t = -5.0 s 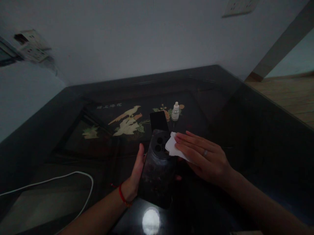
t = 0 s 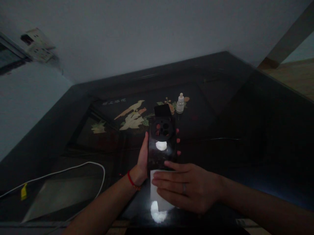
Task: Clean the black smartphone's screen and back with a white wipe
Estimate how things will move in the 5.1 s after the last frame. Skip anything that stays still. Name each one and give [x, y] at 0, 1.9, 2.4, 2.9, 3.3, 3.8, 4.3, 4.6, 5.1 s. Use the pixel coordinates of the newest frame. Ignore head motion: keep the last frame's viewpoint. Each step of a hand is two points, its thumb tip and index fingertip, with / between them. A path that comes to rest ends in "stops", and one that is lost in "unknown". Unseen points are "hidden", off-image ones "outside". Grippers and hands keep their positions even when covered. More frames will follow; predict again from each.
black phone case with charm: [162, 146] [171, 160] [166, 150] [166, 151] [166, 152] [167, 153] [165, 149] stops
white wipe: [162, 190] [172, 133] [189, 115] [167, 139] [173, 130] [166, 138] [190, 122] [176, 132] [166, 148]
left hand: [149, 131]/[172, 129] [166, 140]/[174, 138] [152, 132]/[172, 130] unknown
right hand: [171, 192]/[159, 188] [181, 141]/[169, 133] [198, 127]/[188, 113] [179, 148]/[165, 138] [179, 145]/[166, 134] [177, 150]/[163, 140] [194, 125]/[183, 115] [184, 140]/[171, 131] [175, 152]/[162, 149]

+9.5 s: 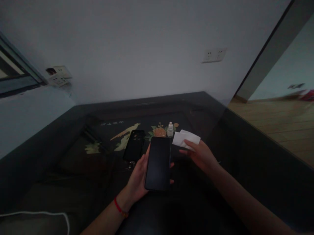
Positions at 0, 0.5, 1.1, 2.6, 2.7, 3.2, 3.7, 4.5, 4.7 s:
black smartphone: [158, 163] [169, 177] [167, 174] [163, 165] [163, 165] [163, 165] [162, 164] [161, 163] [159, 163]
white wipe: [185, 138] [172, 153] [165, 166] [162, 172] [161, 173] [165, 169] [164, 169] [163, 169] [163, 175]
left hand: [146, 153]/[154, 146] [157, 164]/[166, 156] [152, 159]/[165, 157] [149, 158]/[158, 151] [149, 157]/[158, 151] [150, 158]/[158, 151] [149, 157]/[157, 151] [148, 155]/[156, 148] [148, 155]/[155, 148]
right hand: [184, 140]/[182, 136] [176, 160]/[167, 152] [170, 170]/[160, 163] [168, 172]/[159, 167] [168, 176]/[158, 170] [170, 172]/[161, 167] [164, 181]/[156, 175] [166, 177]/[157, 170] [166, 181]/[158, 174]

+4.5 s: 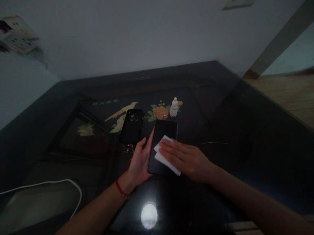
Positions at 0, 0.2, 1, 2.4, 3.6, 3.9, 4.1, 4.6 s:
white wipe: [166, 154] [166, 161] [183, 131] [179, 142] [183, 132] [165, 162] [172, 143] [164, 161]
right hand: [170, 163]/[159, 155] [171, 167]/[160, 159] [186, 139]/[175, 128] [179, 162]/[167, 152] [179, 149]/[170, 140] [170, 169]/[160, 161] [175, 155]/[165, 147] [170, 164]/[159, 158]

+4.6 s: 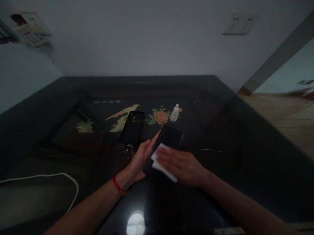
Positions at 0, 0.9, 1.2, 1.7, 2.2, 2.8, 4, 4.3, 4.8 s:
black smartphone: [163, 151] [168, 158] [166, 158] [157, 149] [154, 147] [167, 161] [167, 158] [165, 158] [159, 156]
white wipe: [163, 162] [155, 179] [160, 172] [167, 181] [178, 169] [164, 162] [187, 134] [189, 132] [190, 135]
left hand: [152, 140]/[160, 133] [154, 144]/[170, 141] [153, 144]/[167, 142] [144, 135]/[157, 130] [141, 135]/[161, 133] [148, 142]/[169, 142] [149, 142]/[164, 135] [150, 142]/[161, 135] [148, 139]/[157, 132]
right hand: [169, 166]/[159, 159] [164, 180]/[152, 171] [165, 180]/[153, 170] [172, 187]/[157, 180] [183, 172]/[170, 166] [168, 172]/[157, 164] [189, 140]/[181, 130] [190, 137]/[181, 127] [194, 143]/[183, 133]

